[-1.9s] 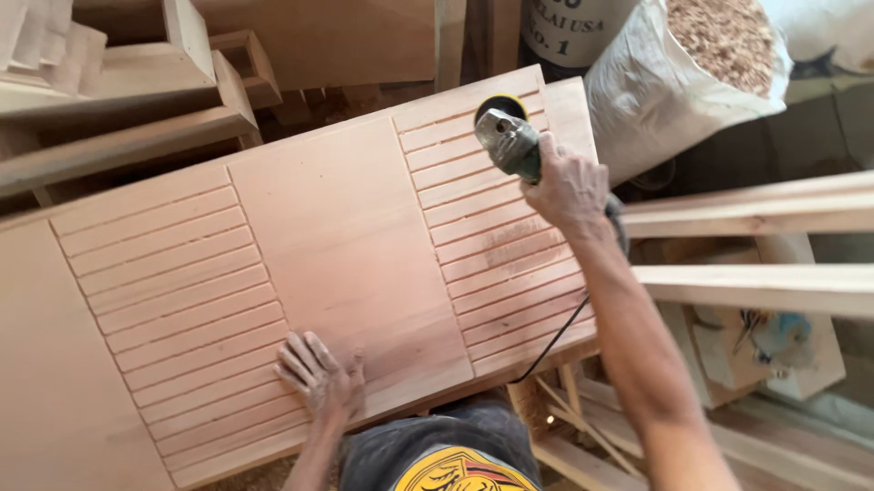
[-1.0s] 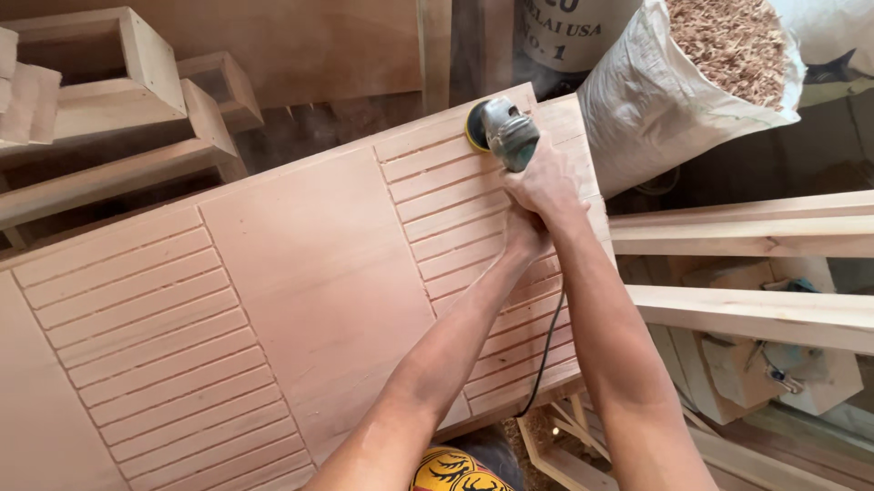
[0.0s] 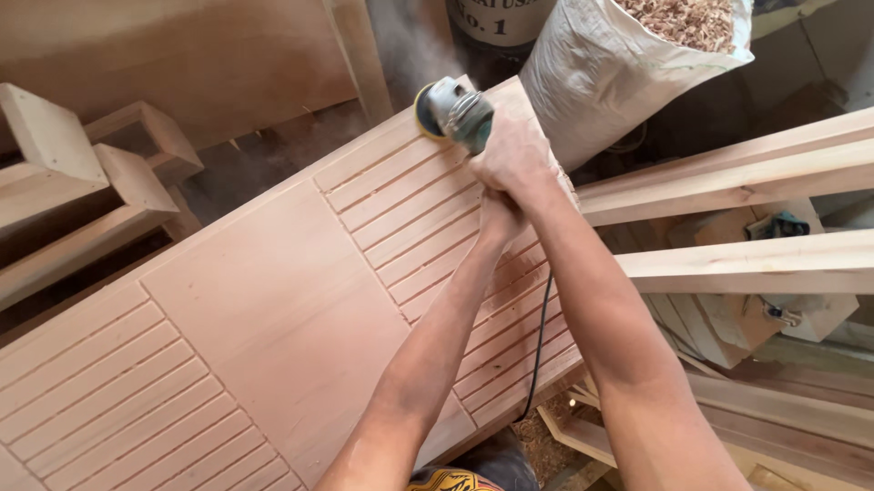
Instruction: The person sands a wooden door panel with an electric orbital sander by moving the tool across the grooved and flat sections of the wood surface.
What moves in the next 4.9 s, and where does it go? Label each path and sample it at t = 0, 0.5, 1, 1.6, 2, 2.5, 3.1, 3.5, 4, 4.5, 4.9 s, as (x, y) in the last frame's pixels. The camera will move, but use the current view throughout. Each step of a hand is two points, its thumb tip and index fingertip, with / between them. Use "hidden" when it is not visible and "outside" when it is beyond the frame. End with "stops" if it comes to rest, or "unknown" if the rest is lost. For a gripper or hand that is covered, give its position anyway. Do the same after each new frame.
green and silver electric sander: (464, 117) (419, 125) (415, 177) (465, 166) (387, 211) (536, 164) (410, 230) (527, 183) (501, 185) (383, 218) (488, 197)
left hand: (536, 189)/(516, 169) (483, 201)/(474, 183) (491, 240)/(482, 222) (523, 243)/(513, 224) (466, 262)/(454, 244) (578, 240)/(567, 219) (483, 281)/(469, 263) (581, 252)/(565, 234) (547, 240)/(539, 223) (454, 256)/(443, 241) (543, 254)/(531, 235)
right hand: (472, 161)/(496, 120) (429, 162)/(450, 135) (435, 217)/(448, 186) (476, 203)/(497, 179) (419, 243)/(426, 214) (538, 207)/(571, 173) (448, 256)/(460, 228) (542, 222)/(562, 201) (505, 214)/(531, 203) (415, 255)/(424, 226) (506, 233)/(533, 197)

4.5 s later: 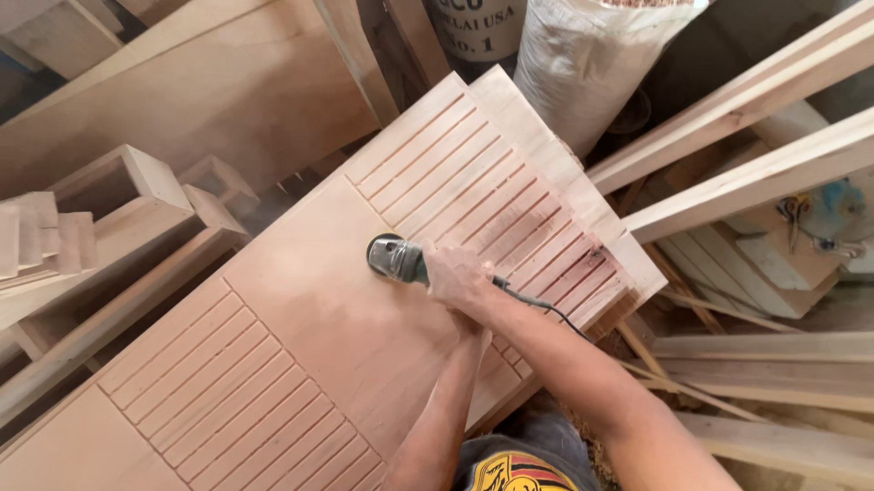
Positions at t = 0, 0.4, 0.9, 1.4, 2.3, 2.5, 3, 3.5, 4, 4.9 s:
green and silver electric sander: (408, 262) (490, 223) (562, 198) (489, 249) (547, 218) (564, 212) (532, 240) (468, 293) (532, 244) (531, 271)
left hand: (479, 281)/(467, 271) (555, 259)/(542, 246) (620, 254)/(601, 238) (549, 303)/(536, 285) (602, 263)/(590, 251) (627, 267)/(607, 256) (595, 295)/(579, 281) (532, 331)/(518, 319) (596, 290)/(578, 276) (594, 312)/(572, 300)
right hand: (437, 282)/(439, 258) (509, 246)/(524, 212) (573, 230)/(593, 203) (510, 277)/(523, 252) (564, 245)/(582, 220) (576, 241)/(600, 216) (546, 264)/(565, 241) (500, 316)/(502, 290) (550, 272)/(567, 244) (547, 299)/(562, 278)

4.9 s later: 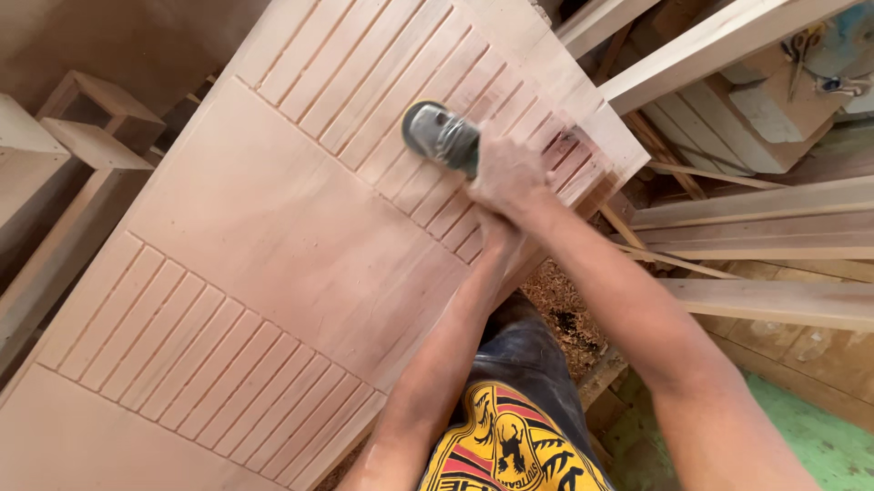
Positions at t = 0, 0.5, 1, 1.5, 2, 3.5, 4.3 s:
green and silver electric sander: (453, 142) (413, 178) (471, 90) (510, 58) (442, 169) (450, 191) (543, 60)
left hand: (531, 180)/(509, 166) (484, 207)/(473, 194) (543, 116)/(536, 106) (589, 117)/(571, 102) (533, 185)/(516, 174) (550, 192)/(532, 187) (626, 107)/(608, 94)
right hand: (473, 178)/(490, 148) (445, 210)/(446, 175) (502, 127)/(511, 88) (518, 97)/(547, 61) (480, 181)/(483, 149) (491, 204)/(487, 174) (561, 106)/(585, 57)

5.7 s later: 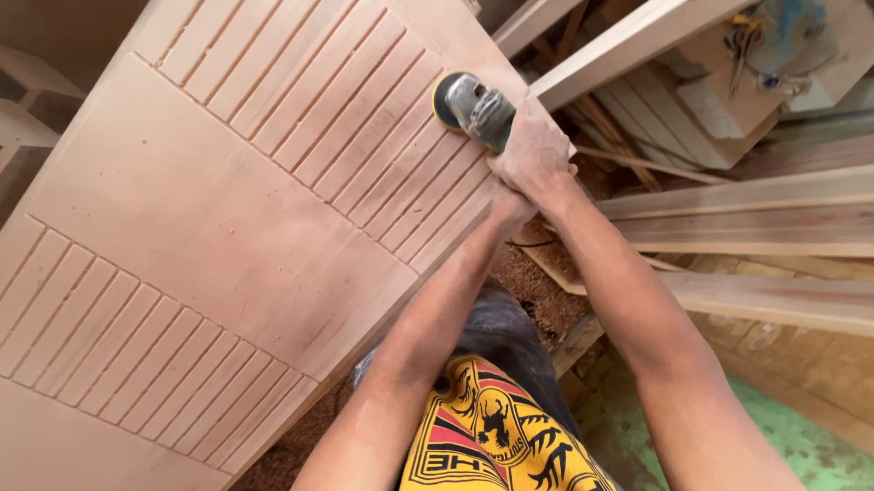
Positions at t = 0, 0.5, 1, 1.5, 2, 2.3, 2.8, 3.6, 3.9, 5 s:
green and silver electric sander: (488, 116) (431, 211) (462, 185) (501, 144) (437, 250) (449, 237) (510, 164) (505, 196) (446, 250) (525, 180)
left hand: (561, 176)/(550, 162) (512, 247)/(505, 233) (544, 226)/(535, 219) (559, 216)/(542, 183) (514, 291)/(508, 270) (513, 276)/(501, 256) (578, 215)/(567, 197) (567, 258)/(554, 238) (530, 288)/(518, 275) (582, 251)/(569, 229)
right hand: (491, 158)/(525, 110) (459, 234)/(468, 213) (493, 217)/(497, 194) (502, 191)/(534, 153) (458, 285)/(472, 251) (469, 273)/(482, 243) (525, 204)/(541, 171) (516, 239)/(537, 205) (469, 282)/(483, 250) (531, 229)/(558, 194)

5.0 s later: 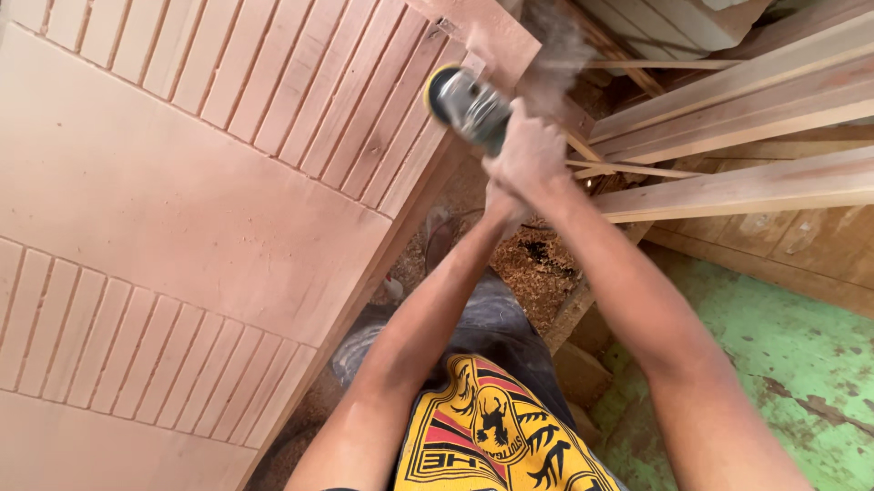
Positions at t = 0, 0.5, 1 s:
green and silver electric sander: (479, 115) (399, 235) (487, 119)
left hand: (553, 182)/(538, 162) (488, 257)/(483, 245) (566, 176)/(551, 154)
right hand: (492, 166)/(516, 122) (438, 256)/(439, 223) (501, 170)/(521, 129)

